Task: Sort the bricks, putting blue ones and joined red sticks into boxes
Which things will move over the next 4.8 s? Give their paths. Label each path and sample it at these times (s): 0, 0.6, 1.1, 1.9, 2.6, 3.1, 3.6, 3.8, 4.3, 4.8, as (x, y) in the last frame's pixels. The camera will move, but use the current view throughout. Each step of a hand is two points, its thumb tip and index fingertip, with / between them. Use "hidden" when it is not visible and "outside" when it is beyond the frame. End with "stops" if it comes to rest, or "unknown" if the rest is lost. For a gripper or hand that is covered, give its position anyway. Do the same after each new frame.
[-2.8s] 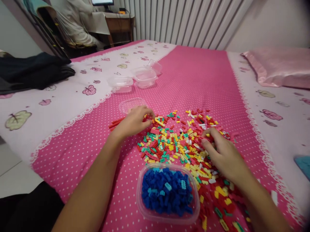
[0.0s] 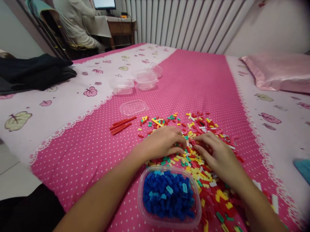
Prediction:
left hand: (186, 153)/(184, 150) (143, 121)/(146, 119) (146, 120)/(147, 122) (156, 119)/(150, 126) (155, 125)/(157, 124) (160, 129)/(161, 129) (190, 143)/(189, 141) (190, 143)/(189, 140) (190, 144)/(189, 141) (191, 148)/(193, 143)
right hand: (195, 144)/(191, 143) (199, 141)/(197, 139) (202, 139)/(204, 139) (202, 138)/(201, 138) (201, 141)/(197, 139) (197, 141)/(195, 138) (192, 144)/(190, 141) (192, 143)/(191, 141) (190, 143)/(192, 143) (188, 148)/(190, 147)

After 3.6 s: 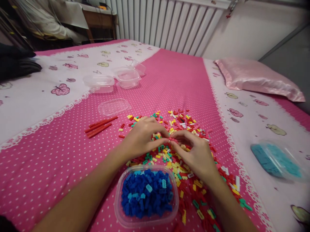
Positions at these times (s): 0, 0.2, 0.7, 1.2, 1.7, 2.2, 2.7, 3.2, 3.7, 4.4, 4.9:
stack of joined pink bricks: (170, 139) (170, 139) (169, 140) (169, 144) (176, 141) (166, 142) (174, 139) (169, 143) (175, 136) (178, 131) (171, 136)
left hand: (170, 141)/(168, 140) (169, 141)/(168, 139) (169, 142)/(168, 139) (170, 146)/(171, 142) (164, 142)/(167, 141) (163, 145)/(167, 140) (163, 140)/(166, 140) (167, 145)/(166, 144) (162, 137)/(167, 133) (165, 136)/(167, 134) (167, 139)/(169, 138)
right hand: (171, 142)/(170, 140) (171, 141)/(170, 139) (169, 142)/(171, 142) (167, 147)/(169, 146) (172, 143)/(172, 140) (168, 145)/(167, 144) (172, 140)/(188, 137) (168, 142)/(183, 141) (175, 136)/(177, 132) (176, 133)/(180, 131) (172, 136)/(174, 133)

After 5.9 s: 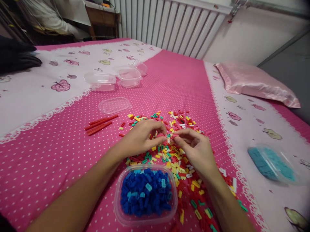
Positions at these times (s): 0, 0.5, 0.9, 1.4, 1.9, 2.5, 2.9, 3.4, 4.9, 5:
clear box of blue bricks: (146, 194) (146, 194) (146, 194) (146, 194) (146, 194) (146, 194) (146, 194) (146, 194) (152, 182) (153, 184)
clear plastic lid: (114, 105) (114, 105) (114, 105) (114, 105) (114, 105) (114, 105) (114, 105) (119, 102) (157, 181) (159, 184)
stack of joined pink bricks: (173, 137) (169, 137) (166, 141) (168, 139) (183, 136) hidden hidden hidden (221, 130) (255, 129)
left hand: (167, 138)/(166, 138) (169, 141)/(168, 135) (169, 146)/(166, 133) (171, 149)/(165, 133) (156, 126)/(153, 128) (137, 111)/(136, 110) (122, 88)/(120, 75) (119, 103)/(118, 98) (130, 185)/(160, 169) (130, 187)/(161, 166)
right hand: (171, 138)/(172, 136) (169, 139)/(169, 138) (168, 141)/(166, 140) (170, 137)/(171, 138) (182, 131)/(178, 129) (242, 123)/(230, 129) (219, 128)/(211, 132) (215, 132)/(209, 135) (219, 127)/(213, 129) (251, 125)/(239, 127)

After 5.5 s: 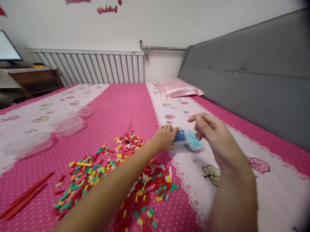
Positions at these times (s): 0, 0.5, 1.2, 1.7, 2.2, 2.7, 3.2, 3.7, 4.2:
clear box of blue bricks: (179, 138) (175, 149) stops
clear plastic lid: (180, 135) (175, 146) stops
clear plastic box: (30, 146) (30, 146) (28, 154) (84, 200) outside outside outside stops
clear plastic lid: (27, 140) (27, 140) (26, 148) (79, 196) (28, 161) (49, 176) (38, 181) stops
stack of joined pink bricks: hidden hidden (149, 145) hidden hidden hidden outside stops
left hand: (172, 147)/(176, 130) (162, 147)/(163, 124) (22, 156)/(24, 157) (74, 223)/(72, 222) (33, 167)/(33, 168) (54, 174)/(52, 170) (45, 171)/(46, 168) outside (74, 203)/(76, 209)
right hand: (194, 117)/(188, 122) (176, 124)/(173, 128) (135, 149)/(139, 147) (95, 213)/(92, 168) outside/(64, 203) outside (73, 231)/outside (134, 170)/(135, 169) (124, 189)/(122, 191)

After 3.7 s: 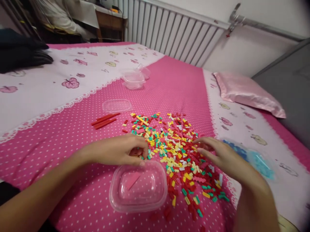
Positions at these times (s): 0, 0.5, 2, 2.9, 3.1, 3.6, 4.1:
left hand: (148, 164)/(144, 165) (148, 142)/(144, 147) (151, 146)/(149, 146) (152, 148)/(150, 148) (153, 151)/(152, 151) (154, 148)/(155, 146) (155, 149)/(154, 143)
right hand: (195, 148)/(190, 147) (172, 156)/(170, 155) (169, 142)/(166, 138) (160, 148)/(163, 148) (156, 150)/(156, 147) (156, 146)/(155, 146) (159, 148)/(156, 148)

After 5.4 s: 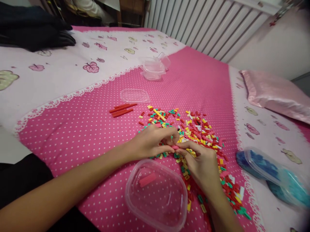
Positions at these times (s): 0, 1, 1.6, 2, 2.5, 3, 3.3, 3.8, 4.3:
stack of joined pink bricks: (175, 148) (176, 142) (172, 147) (178, 141) (187, 139) (180, 142) (179, 141) (174, 143) (178, 153)
left hand: (178, 152)/(172, 148) (171, 142)/(174, 137) (172, 148)/(167, 145) (172, 143)/(172, 128) (159, 129)/(160, 128) (166, 125)/(163, 119) (178, 146)/(167, 138) (178, 148)/(164, 142) (175, 164)/(171, 149)
right hand: (177, 148)/(173, 150) (178, 143)/(180, 140) (176, 148)/(175, 151) (182, 142)/(182, 141) (187, 138)/(184, 135) (181, 141)/(178, 139) (181, 145)/(181, 142) (180, 147)/(179, 147) (187, 158)/(182, 156)

